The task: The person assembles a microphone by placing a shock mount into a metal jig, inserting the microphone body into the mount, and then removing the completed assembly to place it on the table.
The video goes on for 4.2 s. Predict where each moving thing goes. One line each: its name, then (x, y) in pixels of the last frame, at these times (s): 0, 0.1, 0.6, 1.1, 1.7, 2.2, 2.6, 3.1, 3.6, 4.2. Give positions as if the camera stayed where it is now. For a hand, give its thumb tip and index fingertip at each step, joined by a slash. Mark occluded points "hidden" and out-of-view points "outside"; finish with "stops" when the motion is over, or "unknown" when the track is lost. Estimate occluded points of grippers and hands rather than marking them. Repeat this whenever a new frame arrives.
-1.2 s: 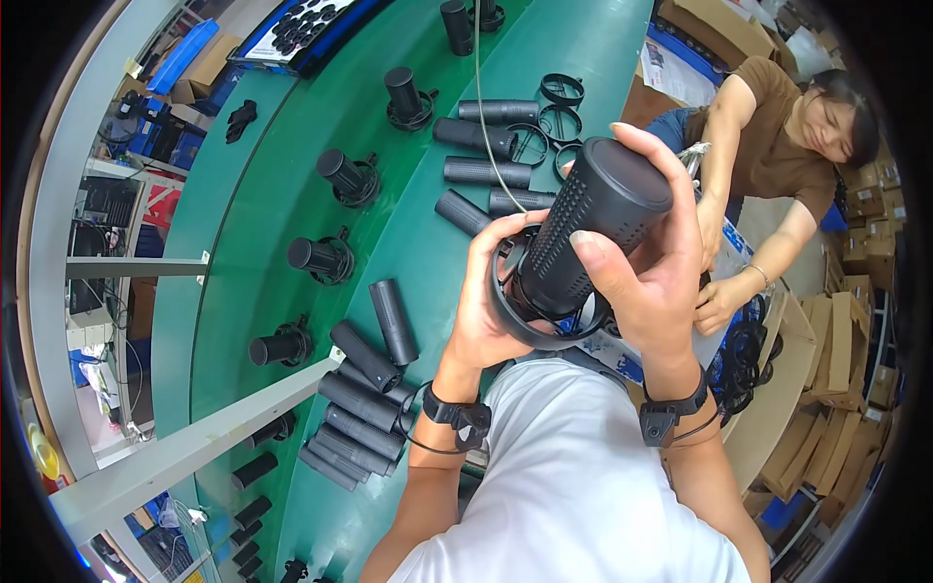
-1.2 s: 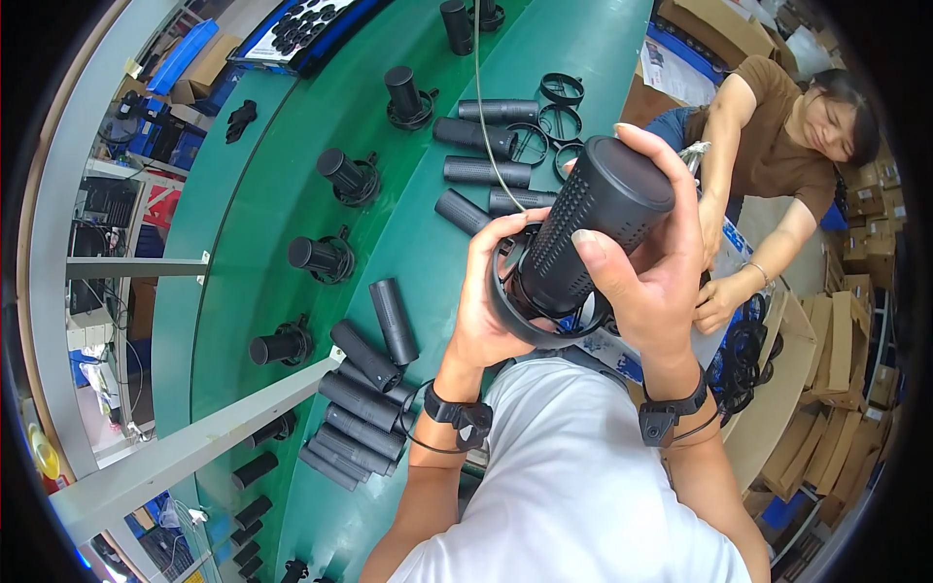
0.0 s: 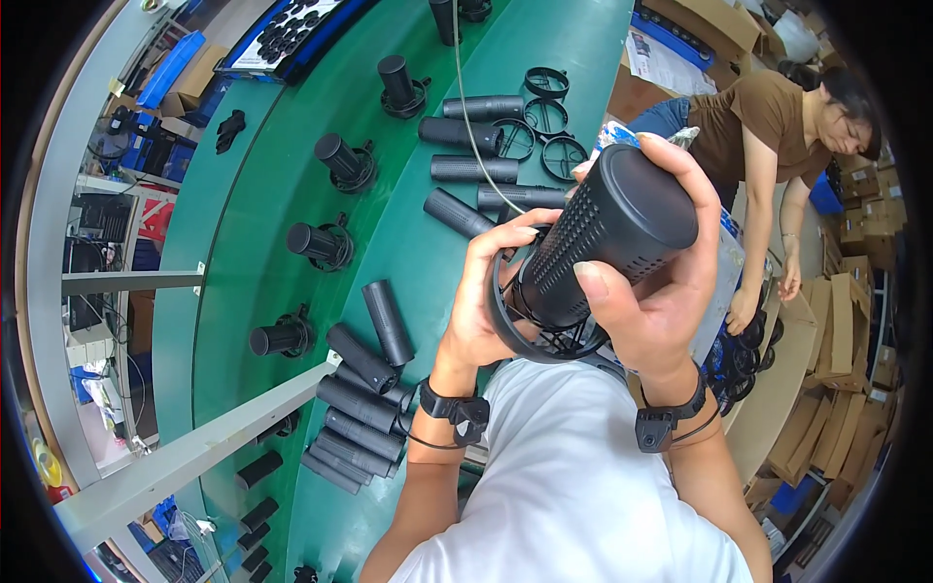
black microphone with ring shock mount attached: (590, 251) (588, 251) (571, 263) (580, 264) (584, 280) (585, 282) (525, 290) (230, 229) (278, 235) (290, 237)
left hand: (546, 334)/(519, 223) (560, 338)/(525, 227) (508, 322)/(528, 223) (564, 352)/(492, 220) (573, 375)/(483, 251) (549, 371)/(494, 249) (472, 366)/(447, 269) (239, 220)/(213, 241) (274, 225)/(244, 237) (405, 310)/(397, 300)
right hand: (577, 274)/(648, 137) (574, 277)/(646, 140) (592, 292)/(602, 134) (565, 319)/(637, 146) (570, 351)/(676, 174) (577, 341)/(677, 184) (484, 348)/(497, 256) (522, 326)/(520, 266) (622, 325)/(623, 287) (688, 355)/(688, 351)

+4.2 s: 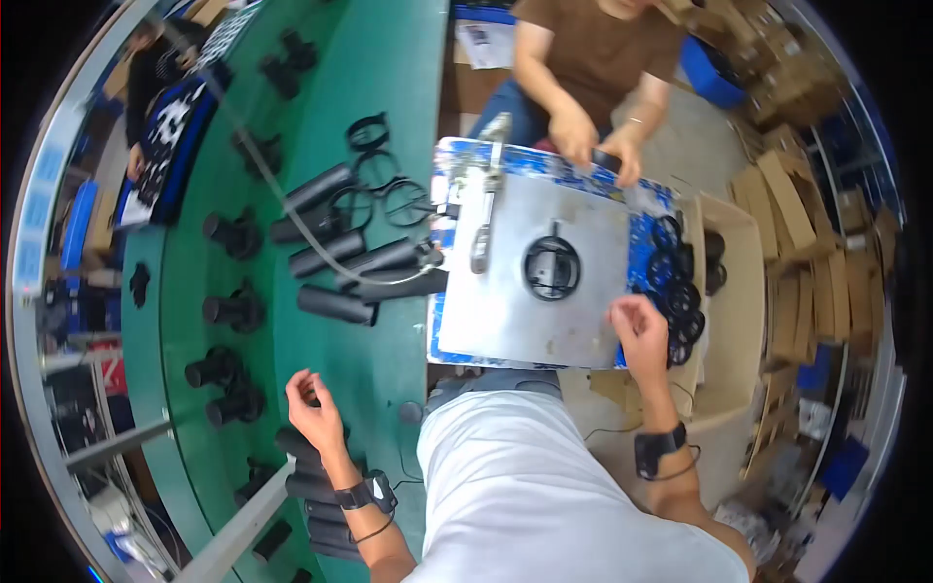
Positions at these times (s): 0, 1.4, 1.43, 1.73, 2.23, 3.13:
black cylindrical microphone body: (321, 405) (321, 405) (321, 405) (321, 403) (459, 336) (586, 265)
black ring shock mount: (551, 268) (564, 254) (564, 255) (556, 266) stops
left hand: (319, 378)/(310, 372) (568, 293)/(564, 279) (564, 293)/(562, 275) (325, 378)/(285, 383) (447, 336)/(480, 317) (498, 319)/(505, 312)
right hand: (614, 315)/(612, 310) (578, 253)/(595, 234) (575, 254)/(594, 234) (633, 275)/(634, 275) (466, 316)/(437, 259) (570, 274)/(600, 244)

